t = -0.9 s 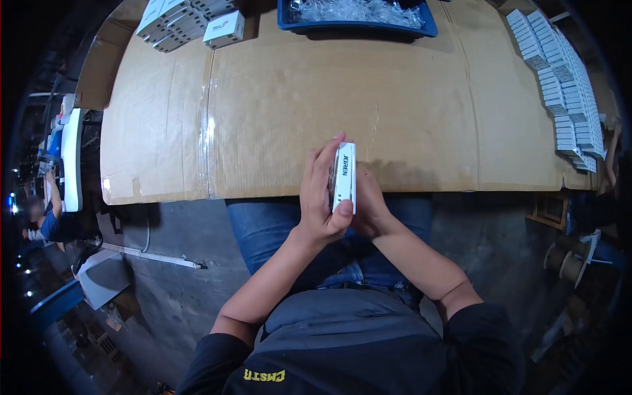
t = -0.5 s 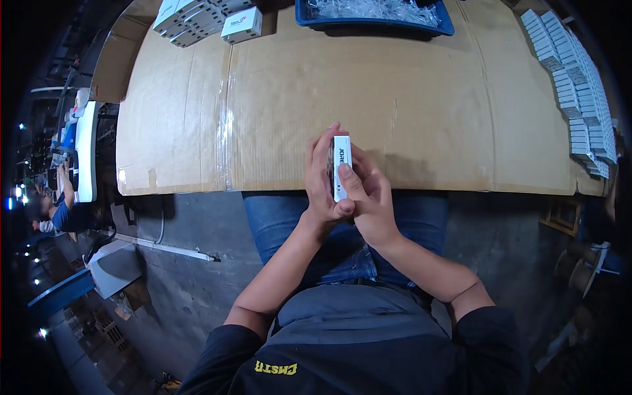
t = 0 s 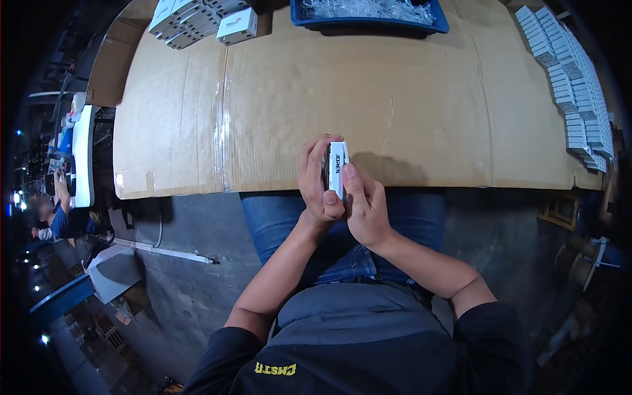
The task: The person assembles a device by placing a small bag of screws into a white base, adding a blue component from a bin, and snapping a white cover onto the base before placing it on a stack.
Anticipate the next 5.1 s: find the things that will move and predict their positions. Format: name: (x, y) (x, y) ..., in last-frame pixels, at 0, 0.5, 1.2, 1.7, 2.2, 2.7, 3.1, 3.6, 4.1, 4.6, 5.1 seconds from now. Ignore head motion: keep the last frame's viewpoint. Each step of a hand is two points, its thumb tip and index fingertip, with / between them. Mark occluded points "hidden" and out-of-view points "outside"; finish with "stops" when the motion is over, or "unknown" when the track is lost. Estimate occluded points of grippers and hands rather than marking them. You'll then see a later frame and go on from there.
white JOREN device with cover: (337, 170) (334, 168) (355, 163) (345, 142) (330, 137) (332, 143) (341, 144) (347, 141) (342, 141) (328, 137) (330, 149)
left hand: (332, 193)/(330, 138) (340, 194)/(324, 134) (327, 148)/(364, 145) (355, 153)/(323, 120) (326, 134)/(345, 137) (326, 141)/(347, 143) (354, 158)/(313, 110) (364, 175)/(330, 118) (356, 178)/(319, 115) (328, 138)/(317, 110) (332, 158)/(319, 118)
right hand: (352, 167)/(332, 178) (348, 163)/(332, 156) (346, 203)/(351, 136) (375, 140)/(350, 113) (347, 157)/(345, 127) (350, 159)/(346, 133) (361, 135)/(350, 125) (357, 159)/(352, 120) (361, 151)/(350, 121) (341, 162)/(340, 133) (343, 181)/(339, 147)

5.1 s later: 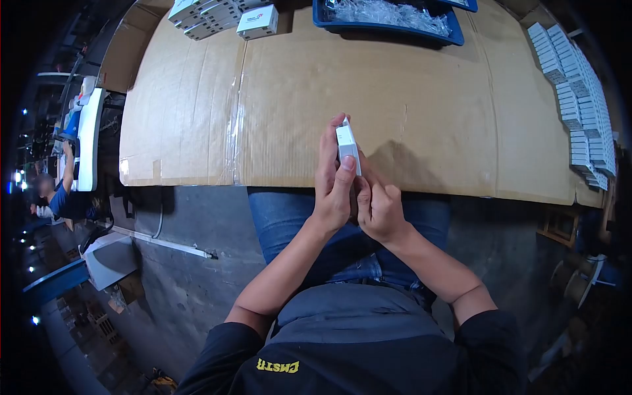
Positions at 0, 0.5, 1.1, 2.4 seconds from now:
white JOREN device with cover: (348, 148) (346, 149) (368, 168) (352, 166)
left hand: (350, 157)/(339, 118) (355, 174)/(335, 114) (386, 207)/(358, 122) (357, 187)/(346, 133)
right hand: (357, 181)/(356, 148) (361, 181)/(357, 145) (382, 152)/(348, 157) (360, 169)/(352, 147)

